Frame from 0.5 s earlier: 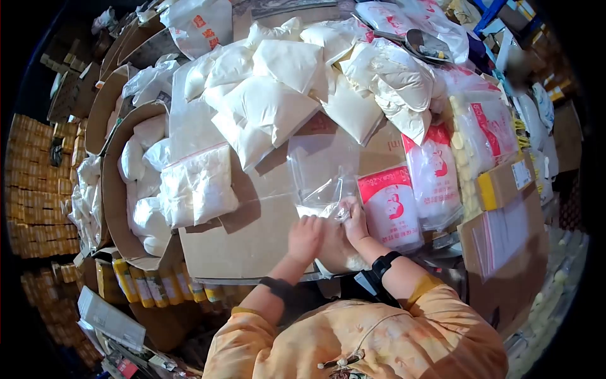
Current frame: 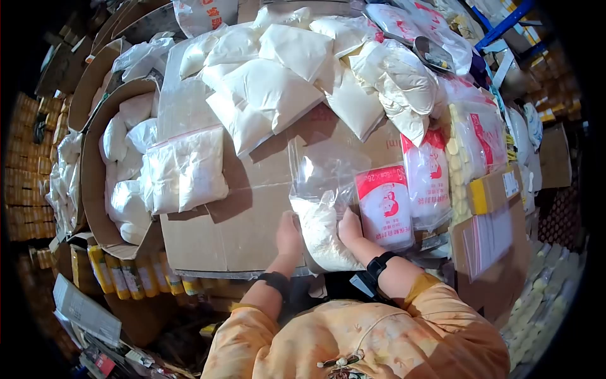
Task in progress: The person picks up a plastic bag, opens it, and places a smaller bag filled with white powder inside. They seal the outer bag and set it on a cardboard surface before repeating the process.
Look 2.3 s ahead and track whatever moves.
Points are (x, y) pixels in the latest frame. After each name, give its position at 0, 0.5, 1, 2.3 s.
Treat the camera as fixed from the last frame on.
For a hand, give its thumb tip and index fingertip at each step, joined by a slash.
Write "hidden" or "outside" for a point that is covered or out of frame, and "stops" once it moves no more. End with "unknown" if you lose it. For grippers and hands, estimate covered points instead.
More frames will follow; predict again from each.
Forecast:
clear plastic zip bag: (327, 183) (319, 179) (319, 187) (310, 227)
small bag of white powder: (324, 233) (317, 228) (315, 235) (308, 218)
left hand: (297, 218)/(295, 219) (286, 205)/(287, 205) (296, 228)/(289, 218) (290, 246)/(295, 240)
right hand: (341, 215)/(340, 210) (331, 206)/(327, 205) (343, 209)/(332, 206) (328, 231)/(326, 215)

